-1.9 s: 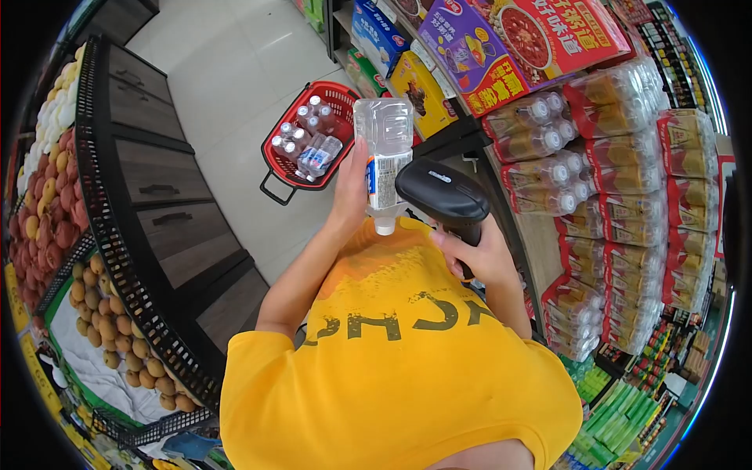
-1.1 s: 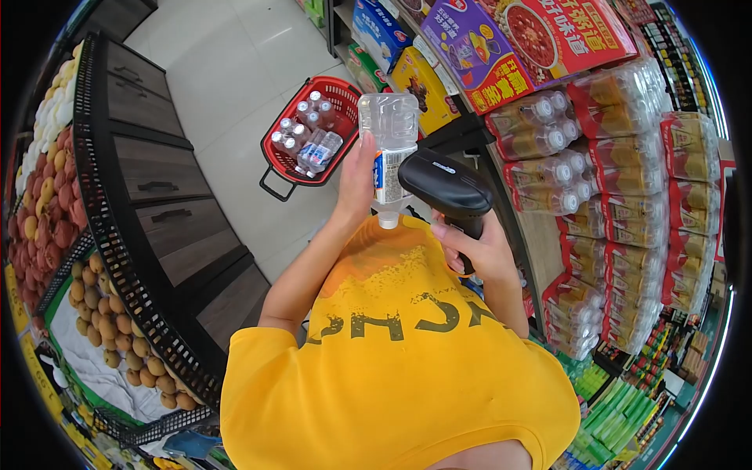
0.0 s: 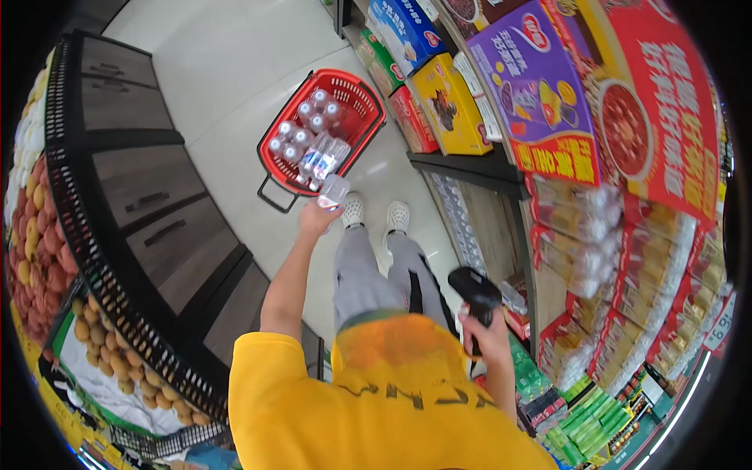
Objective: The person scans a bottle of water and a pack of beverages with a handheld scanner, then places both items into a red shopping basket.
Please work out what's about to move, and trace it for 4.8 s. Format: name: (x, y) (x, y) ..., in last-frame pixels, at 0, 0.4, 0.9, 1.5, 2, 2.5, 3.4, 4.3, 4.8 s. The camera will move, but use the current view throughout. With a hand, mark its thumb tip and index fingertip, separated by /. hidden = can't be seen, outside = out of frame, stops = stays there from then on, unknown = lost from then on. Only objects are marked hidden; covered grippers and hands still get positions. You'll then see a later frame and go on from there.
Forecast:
black handheld barcode scanner: (476, 294) (449, 299) (452, 304) (444, 358) (450, 396) (450, 380) (558, 330) (591, 355) (590, 371)
clear water bottle with blue label: (333, 194) (308, 157) (311, 152) stops
clear water bottle with blue label: hidden hidden hidden hidden hidden (503, 313) (521, 351) (548, 373) (565, 353)
left hand: (342, 212)/(322, 203) (319, 162)/(300, 147) (326, 180)/(311, 161) (437, 285)/(441, 268) (519, 319)/(524, 307) (507, 314)/(500, 303) (475, 378)/(483, 380) (548, 371)/(533, 366) (558, 376)/(560, 349)
right hand: (462, 316)/(466, 312) (438, 313)/(443, 311) (441, 320)/(446, 322) (435, 363)/(435, 362) (446, 394)/(444, 396) (444, 382)/(442, 383) (555, 347)/(543, 328) (571, 381)/(580, 343) (578, 376)/(578, 366)

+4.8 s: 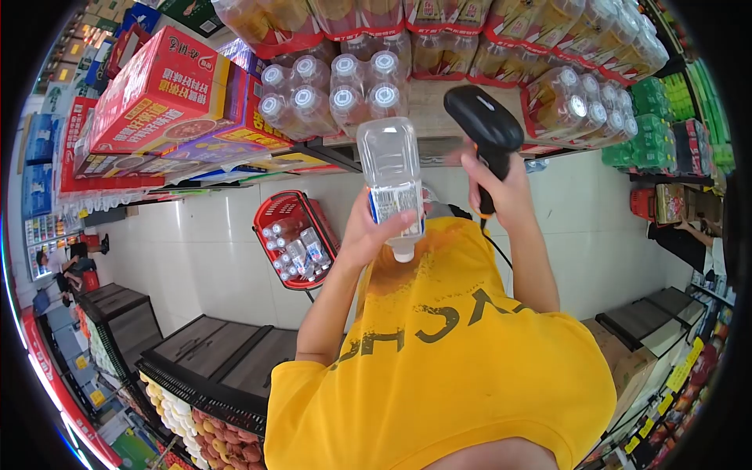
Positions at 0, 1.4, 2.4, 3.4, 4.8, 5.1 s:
black handheld barcode scanner: (486, 127) (471, 130) (380, 168) (359, 244) (473, 132) (438, 79)
clear water bottle with blue label: (392, 186) (396, 132) (362, 312) (298, 251) (307, 251) (307, 251)
left hand: (414, 210)/(408, 181) (423, 157)/(388, 140) (374, 312)/(360, 321) (312, 256)/(299, 261) (377, 194)/(372, 193) (388, 207)/(385, 205)
right hand: (463, 162)/(460, 152) (476, 168)/(466, 155) (393, 197)/(387, 187) (358, 264)/(365, 259) (465, 155)/(461, 141) (432, 98)/(425, 90)

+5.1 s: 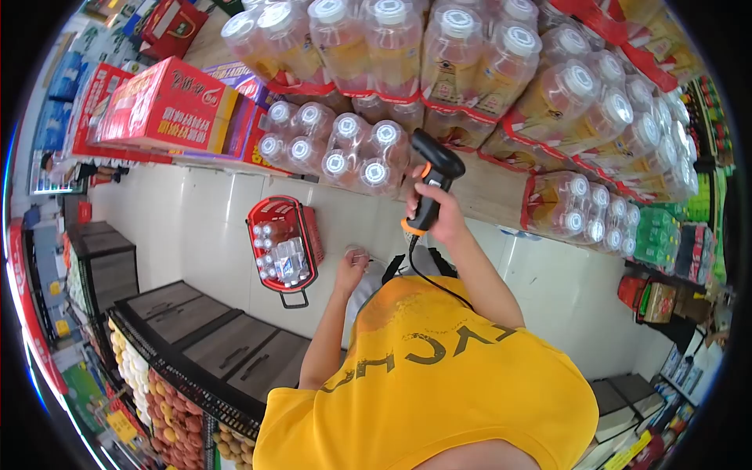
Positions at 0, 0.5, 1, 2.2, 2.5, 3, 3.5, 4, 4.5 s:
black handheld barcode scanner: (435, 168) (429, 156) (431, 266) (407, 267) (364, 278) (389, 276) (393, 330) (304, 329) (250, 273)
red-wrapped four-pack of amber drinks: (365, 153) (368, 157) (444, 211) (352, 303) (354, 308) (368, 300) (340, 265) (289, 272) (286, 289)
left hand: (365, 256)/(364, 252) (342, 221)/(358, 221) (397, 204)/(434, 209) (275, 285)/(351, 250) (313, 280)/(353, 252) (334, 265)/(361, 237) (323, 263)/(349, 234) (277, 267)/(301, 252) (265, 282)/(285, 273)
right hand: (421, 188)/(418, 176) (425, 170)/(414, 162) (428, 307)/(429, 280) (407, 333)/(413, 291) (364, 338)/(381, 305) (390, 335)/(394, 298) (414, 357)/(379, 313) (322, 345)/(298, 323) (257, 295)/(257, 286)

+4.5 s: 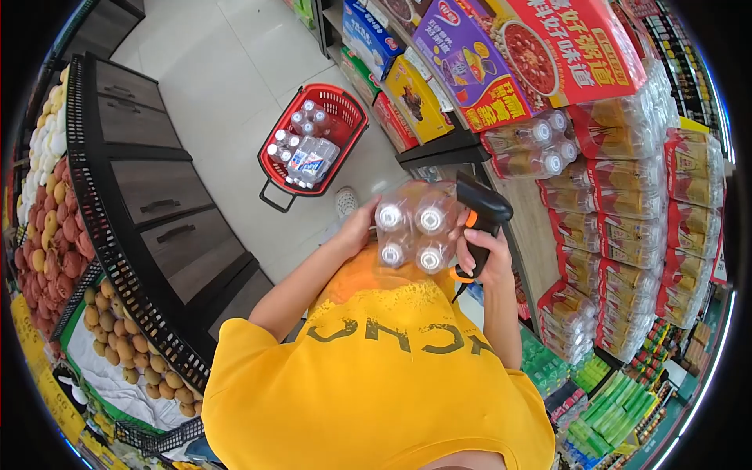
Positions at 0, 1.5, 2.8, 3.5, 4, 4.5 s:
black handheld barcode scanner: (482, 211) (429, 238) (416, 238) (414, 290) (464, 284) (491, 294)
red-wrapped four-pack of amber drinks: (416, 226) (280, 136) stops
left hand: (385, 194)/(404, 203) (257, 140)/(265, 142) (238, 141)/(242, 151) (297, 189)/(295, 198) (361, 201)/(358, 204) (444, 221)/(437, 219)
right hand: (470, 237)/(462, 223) (424, 243)/(419, 242) (410, 242)/(409, 241) (402, 294)/(401, 294) (455, 292)/(455, 291) (483, 300)/(482, 300)

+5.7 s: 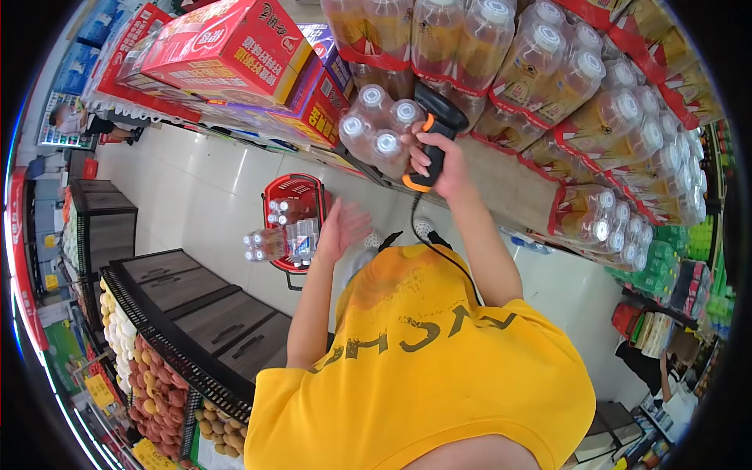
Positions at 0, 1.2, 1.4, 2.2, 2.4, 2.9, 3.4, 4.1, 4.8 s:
black handheld barcode scanner: (437, 127) (542, 299) (527, 314) (526, 323) (535, 331) (488, 300) (424, 270) (291, 204) (255, 184)
red-wrapped four-pack of amber drinks: (382, 129) (394, 246) (392, 249) (400, 251) (404, 248) (412, 228) (394, 225) (322, 235) (274, 207)
left hand: (340, 200)/(358, 205) (418, 208)/(429, 198) (413, 211)/(422, 201) (409, 209)/(421, 199) (407, 202)/(420, 195) (411, 185)/(425, 186) (394, 210)/(412, 214) (298, 221)/(315, 212) (258, 214)/(265, 220)
right hand: (424, 138)/(419, 130) (536, 355)/(537, 313) (523, 372)/(523, 334) (529, 383)/(525, 337) (531, 366)/(523, 320) (501, 323)/(475, 291) (446, 291)/(423, 264) (293, 229)/(295, 219) (256, 192)/(261, 192)

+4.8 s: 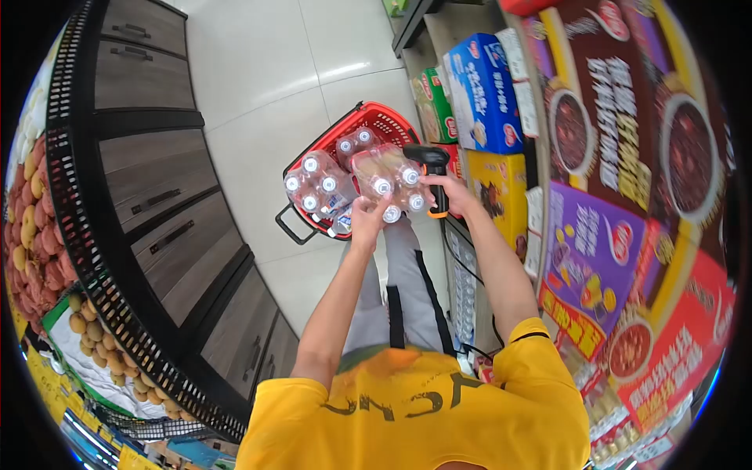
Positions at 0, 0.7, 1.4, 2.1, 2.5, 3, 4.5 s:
black handheld barcode scanner: (431, 167) (384, 123) (441, 145) (446, 357) (437, 374) (426, 405) hidden
red-wrapped four-pack of amber drinks: (391, 180) (368, 154) stops
red-wrapped four-pack of amber drinks: (525, 416) (525, 416) (525, 416) (525, 416) (525, 416) (524, 420) (501, 432)
left hand: (386, 195)/(378, 200) (362, 161)/(357, 165) (375, 233)/(366, 232) (326, 277)/(324, 278) (416, 299)/(411, 297) (535, 435)/(527, 429) outside
right hand: (422, 178)/(423, 181) (378, 137)/(383, 136) (427, 157)/(433, 155) (436, 364)/(436, 366) (428, 377)/(425, 376) (424, 402)/(422, 404) (518, 433)/(518, 429)

